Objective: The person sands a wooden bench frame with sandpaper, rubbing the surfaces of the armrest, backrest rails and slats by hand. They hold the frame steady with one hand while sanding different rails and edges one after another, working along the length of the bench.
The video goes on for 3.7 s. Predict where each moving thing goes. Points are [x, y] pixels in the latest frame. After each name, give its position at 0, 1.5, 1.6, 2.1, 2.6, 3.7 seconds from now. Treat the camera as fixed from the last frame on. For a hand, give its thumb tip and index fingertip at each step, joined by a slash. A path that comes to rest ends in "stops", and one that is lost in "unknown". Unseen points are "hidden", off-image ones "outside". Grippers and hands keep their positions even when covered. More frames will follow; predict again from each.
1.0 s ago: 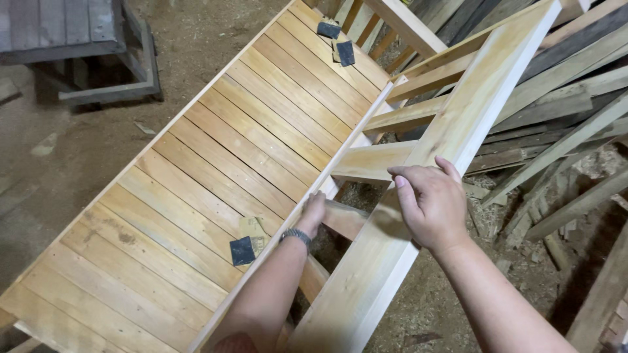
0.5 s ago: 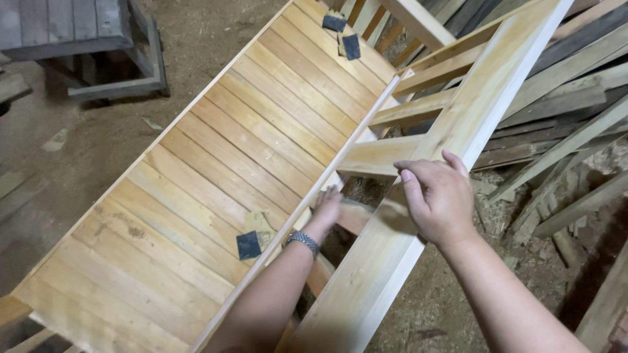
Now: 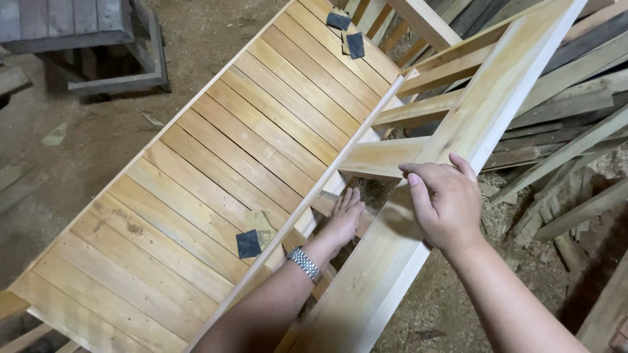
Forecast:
worn pale sandpaper piece: hidden [333, 217] [335, 214] [338, 214] [337, 207] [321, 202]
left hand: [355, 204]/[352, 191] [367, 207]/[376, 191] [367, 204]/[377, 189] [357, 226]/[366, 200] [369, 213]/[378, 191] [349, 192]/[354, 176]

